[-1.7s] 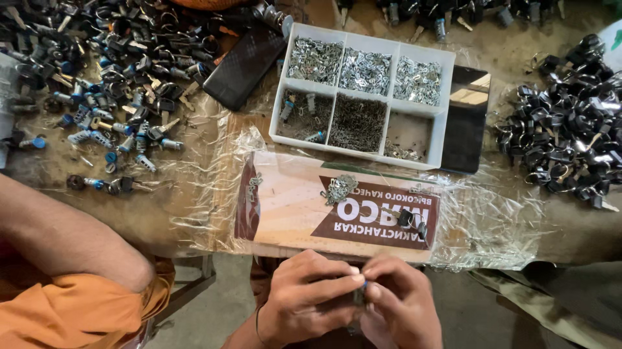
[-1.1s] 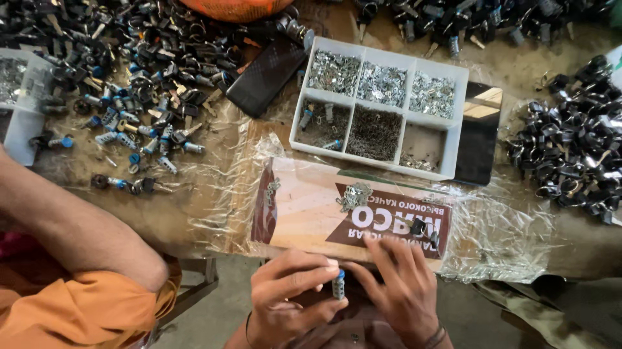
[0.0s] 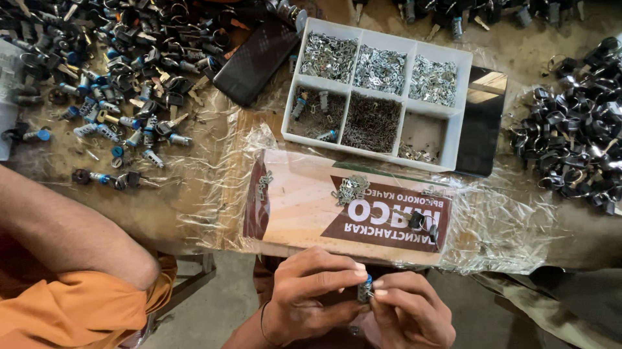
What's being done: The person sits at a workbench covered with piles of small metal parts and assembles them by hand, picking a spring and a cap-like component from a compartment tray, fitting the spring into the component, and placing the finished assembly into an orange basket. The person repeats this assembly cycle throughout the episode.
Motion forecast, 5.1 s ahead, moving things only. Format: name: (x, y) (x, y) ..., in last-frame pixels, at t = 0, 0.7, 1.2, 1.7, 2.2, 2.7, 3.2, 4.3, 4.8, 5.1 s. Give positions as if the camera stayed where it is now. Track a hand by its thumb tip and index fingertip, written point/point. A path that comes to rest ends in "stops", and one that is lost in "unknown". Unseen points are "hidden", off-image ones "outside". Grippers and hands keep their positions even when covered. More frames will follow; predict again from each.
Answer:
blue-capped metal lock cylinder: (364, 289) (380, 294) (377, 294) (394, 296) (405, 288) (403, 282) (412, 284) (402, 290) (386, 283) (380, 280)
left hand: (360, 303)/(361, 274) (374, 307)/(379, 281) (378, 309)/(378, 278) (391, 313)/(394, 281) (401, 307)/(404, 271) (400, 301)/(402, 266) (412, 303)/(412, 266) (398, 304)/(402, 276) (386, 303)/(385, 267) (383, 299)/(378, 265)
right hand: (371, 292)/(382, 289) (381, 302)/(388, 291) (464, 205)/(474, 187) (470, 196)/(472, 185) (456, 215)/(461, 198) (462, 236)/(470, 218) (461, 224)/(463, 210) (416, 278)/(421, 264) (442, 197)/(443, 182) (451, 199)/(457, 189)

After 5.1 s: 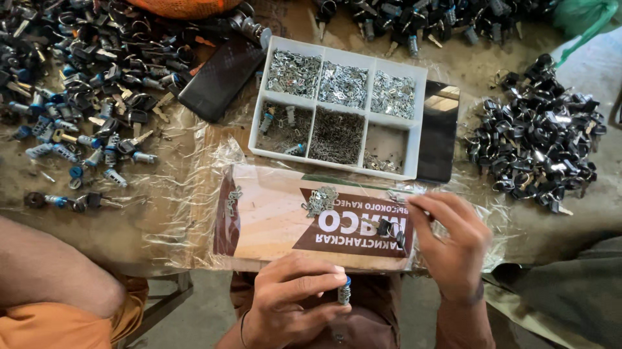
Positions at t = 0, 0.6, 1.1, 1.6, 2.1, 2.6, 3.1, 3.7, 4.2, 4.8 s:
blue-capped metal lock cylinder: (344, 291) (351, 291) (353, 295) (208, 282) (193, 276) (218, 274) (302, 284) (310, 289) (342, 284) (324, 273)
black-headed keys on a ring: (390, 231) (390, 231) (390, 231) (390, 231) (390, 231) (390, 231) (390, 231) (390, 231) (390, 231) (370, 271)
left hand: (348, 309)/(340, 277) (351, 309)/(347, 275) (352, 310)/(351, 283) (219, 293)/(193, 268) (206, 288)/(177, 266) (228, 287)/(205, 262) (304, 301)/(295, 268) (311, 307)/(304, 278) (330, 296)/(340, 276) (321, 282)/(325, 264)
right hand: (409, 208)/(413, 199) (366, 298)/(375, 292) (361, 309)/(364, 291) (250, 265)/(251, 232) (218, 262)/(220, 221) (268, 276)/(252, 262) (325, 288)/(332, 284) (336, 293)/(350, 262) (354, 293)/(363, 268) (371, 280)/(376, 266)

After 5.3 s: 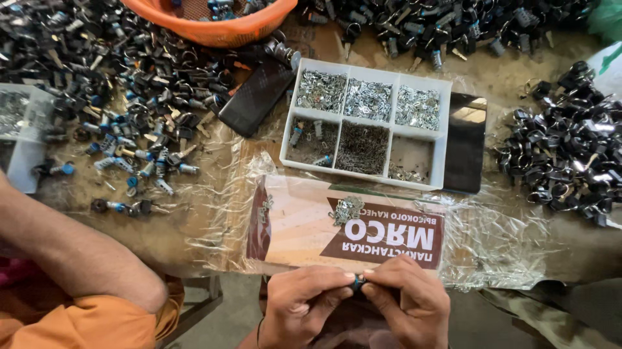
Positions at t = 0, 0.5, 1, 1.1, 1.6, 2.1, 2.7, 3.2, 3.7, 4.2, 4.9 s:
blue-capped metal lock cylinder: (295, 135) (295, 135) (295, 135) (295, 135) (295, 135) (295, 135) (341, 173) (388, 212) (376, 200) (344, 144) (349, 141)
black-headed keys on a ring: hidden hidden hidden hidden (555, 121) (430, 249) (412, 244) (409, 240) (405, 235) (401, 231) (401, 231)
left hand: (349, 290)/(347, 276) (344, 280)/(335, 274) (335, 252)/(330, 237) (331, 246)/(324, 228) (404, 226)/(400, 207) (397, 259)/(408, 241) (306, 135)/(308, 136) (416, 214)/(416, 200) (376, 205)/(396, 166) (351, 140)/(346, 105) (350, 135)/(343, 98)
right hand: (367, 286)/(372, 274) (442, 205)/(421, 214) (556, 153)/(580, 134) (596, 122)/(621, 99) (571, 135)/(577, 125) (432, 260)/(435, 239) (413, 243)/(424, 235) (415, 219)/(416, 199) (393, 184)/(387, 177) (368, 125)/(367, 117) (361, 129)/(360, 113)

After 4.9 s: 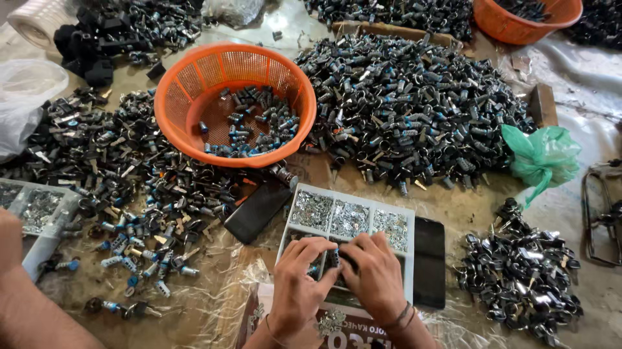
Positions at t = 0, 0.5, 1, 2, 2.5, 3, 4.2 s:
right hand: (343, 262)/(343, 249) (354, 262)/(354, 253) (350, 264)/(351, 251) (350, 264)/(353, 252) (347, 267)/(353, 256) (339, 255)/(341, 250) (341, 268)/(340, 266)

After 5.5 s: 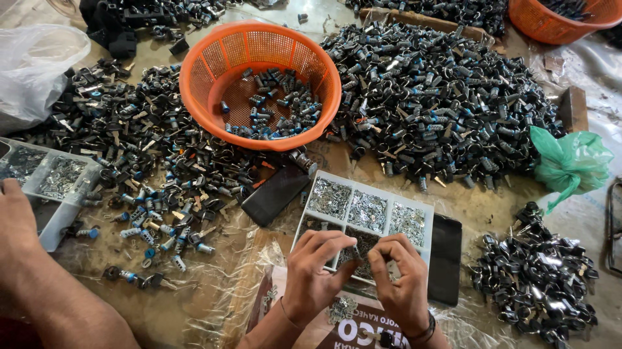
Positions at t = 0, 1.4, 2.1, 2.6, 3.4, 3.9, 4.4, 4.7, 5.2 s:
right hand: (373, 253)/(376, 255) (368, 250)/(364, 252) (366, 249)/(366, 253) (366, 249)/(368, 244) (365, 257)/(366, 254) (368, 257)/(366, 255) (372, 248)/(372, 246) (359, 256)/(360, 243) (362, 252)/(362, 247)

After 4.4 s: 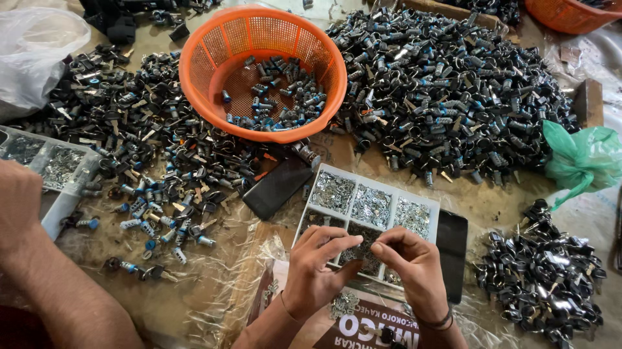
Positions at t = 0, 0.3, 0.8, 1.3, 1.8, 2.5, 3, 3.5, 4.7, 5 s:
right hand: (377, 246)/(376, 243) (362, 253)/(364, 240) (366, 250)/(366, 244) (365, 251)/(366, 247) (368, 254)/(368, 250) (374, 249)/(370, 247) (369, 249)/(369, 241) (366, 245)/(367, 236) (371, 254)/(371, 249) (370, 255)/(371, 248)

